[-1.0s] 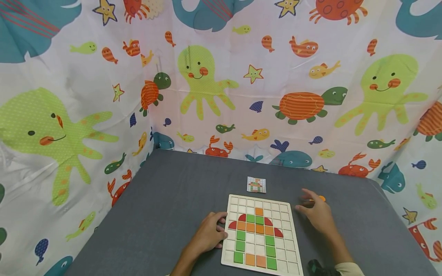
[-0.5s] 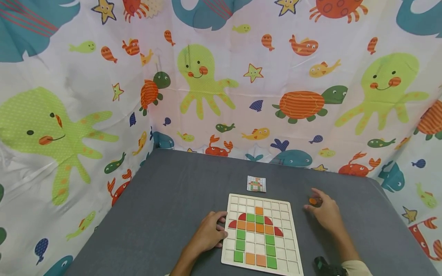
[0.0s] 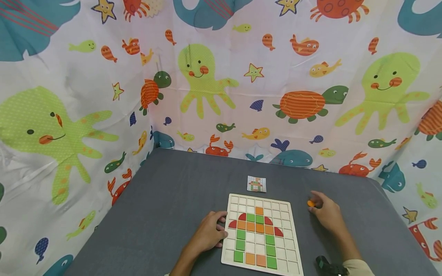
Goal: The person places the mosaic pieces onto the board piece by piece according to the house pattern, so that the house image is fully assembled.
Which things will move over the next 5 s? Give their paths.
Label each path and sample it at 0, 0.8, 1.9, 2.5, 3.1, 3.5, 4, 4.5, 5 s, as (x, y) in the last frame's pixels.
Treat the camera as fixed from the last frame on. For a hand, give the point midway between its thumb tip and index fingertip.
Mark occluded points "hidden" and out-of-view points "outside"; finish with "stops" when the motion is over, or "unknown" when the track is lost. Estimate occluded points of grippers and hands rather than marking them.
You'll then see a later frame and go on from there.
orange round mosaic piece: (311, 203) (298, 202) (266, 202) (261, 203) stops
right hand: (310, 199) (299, 196) (267, 195) (262, 195) (264, 194) (280, 191) (301, 191) (314, 193) (320, 195)

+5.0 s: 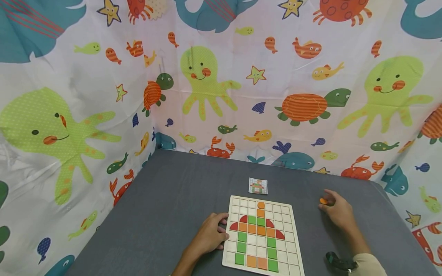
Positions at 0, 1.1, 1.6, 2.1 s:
orange round mosaic piece: (323, 201) (301, 202) (283, 203) (272, 206)
right hand: (322, 198) (302, 196) (284, 196) (274, 198)

